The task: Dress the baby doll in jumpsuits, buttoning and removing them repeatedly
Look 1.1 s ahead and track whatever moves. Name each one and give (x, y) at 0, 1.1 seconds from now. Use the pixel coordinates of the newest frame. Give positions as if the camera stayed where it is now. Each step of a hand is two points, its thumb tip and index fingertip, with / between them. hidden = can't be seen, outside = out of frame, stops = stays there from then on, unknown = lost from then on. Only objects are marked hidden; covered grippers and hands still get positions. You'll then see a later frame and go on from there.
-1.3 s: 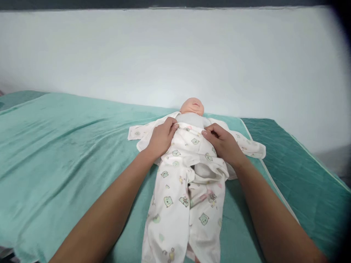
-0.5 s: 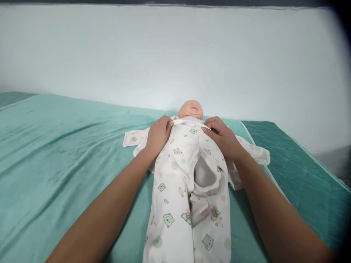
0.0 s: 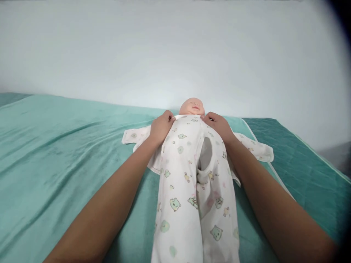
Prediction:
left hand: (173, 118)/(175, 118) (170, 146)/(174, 129)
right hand: (201, 117)/(208, 125) (215, 147)/(209, 143)

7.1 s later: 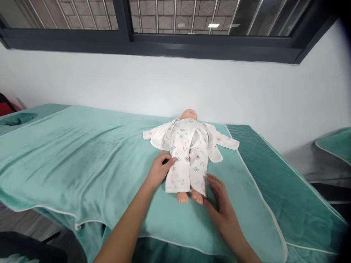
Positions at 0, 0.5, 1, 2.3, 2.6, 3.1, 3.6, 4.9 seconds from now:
left hand: (175, 158)/(171, 163) (161, 159)/(160, 165) (165, 161)/(158, 172) (161, 169)/(163, 165) (172, 154)/(175, 150) (171, 151)/(174, 149) (177, 153)/(182, 151) (174, 154)/(174, 155)
right hand: (205, 195)/(206, 179) (210, 192)/(203, 189) (205, 206)/(199, 199) (214, 173)/(209, 163) (205, 154)/(200, 151) (201, 162)/(195, 156) (199, 158)/(194, 151) (200, 158)/(197, 153)

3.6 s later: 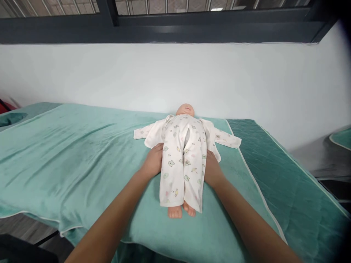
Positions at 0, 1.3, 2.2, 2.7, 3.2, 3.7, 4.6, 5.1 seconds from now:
white printed baby pants: (184, 157) (184, 161) (182, 165) stops
white printed baby shirt: (157, 132) (157, 133) (157, 136) (157, 136) (161, 132) (167, 133) (179, 135) (182, 141)
left hand: (169, 155)/(175, 153) (165, 156)/(166, 156) (158, 157)/(162, 160) (151, 147)/(147, 145) (147, 143)/(146, 145) (145, 143)/(145, 145) (186, 158)/(184, 160) (170, 120)/(172, 120)
right hand: (194, 160)/(189, 151) (194, 161)/(191, 154) (213, 159)/(207, 159) (213, 155)/(218, 157) (204, 149)/(210, 152) (190, 125)/(196, 131) (191, 124)/(193, 128) (191, 117)/(189, 119)

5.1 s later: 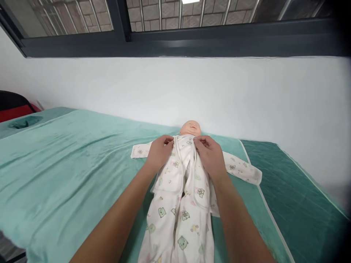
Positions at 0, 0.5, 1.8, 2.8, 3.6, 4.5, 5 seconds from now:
left hand: (173, 141)/(175, 140) (187, 137)/(189, 135) (193, 136)/(191, 139) (189, 140)/(193, 138) (187, 138)/(193, 139) (186, 151)/(185, 150) (188, 149)/(189, 151)
right hand: (198, 141)/(195, 142) (190, 143)/(194, 143) (194, 142)/(192, 139) (194, 144)/(193, 140) (198, 145)/(190, 142) (189, 153)/(200, 160) (194, 150)/(200, 157)

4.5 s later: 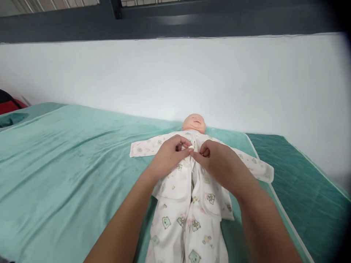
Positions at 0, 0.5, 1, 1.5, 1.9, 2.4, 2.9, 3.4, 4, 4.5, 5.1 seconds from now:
left hand: (192, 149)/(191, 148) (195, 147)/(196, 150) (193, 146)/(193, 148) (195, 147)/(194, 147) (195, 146)/(195, 145) (194, 150)/(194, 146) (193, 167)/(190, 165) (193, 167)/(189, 168) (197, 168)/(193, 167) (198, 170)/(191, 166) (195, 171)/(192, 168)
right hand: (196, 151)/(208, 159) (201, 148)/(208, 156) (200, 144)/(201, 151) (198, 148)/(198, 147) (196, 153)/(195, 150) (201, 149)/(198, 148) (198, 171)/(212, 176) (202, 171)/(218, 180) (193, 163)/(199, 178) (194, 161)/(199, 177) (193, 167)/(204, 183)

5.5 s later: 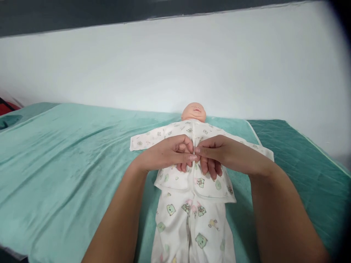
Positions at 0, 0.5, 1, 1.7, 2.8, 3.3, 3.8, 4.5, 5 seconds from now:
left hand: (200, 160)/(194, 155) (193, 163)/(194, 154) (189, 162)/(193, 152) (193, 162)/(194, 154) (186, 163)/(192, 158) (186, 163)/(190, 157) (188, 163)/(191, 159) (189, 143)/(187, 145) (192, 136)/(197, 129)
right hand: (195, 153)/(204, 166) (196, 155)/(202, 164) (196, 154)/(203, 166) (196, 158)/(201, 170) (194, 167)/(198, 169) (191, 166)/(197, 167) (192, 160)/(197, 170) (195, 145)/(200, 155) (202, 128)/(198, 124)

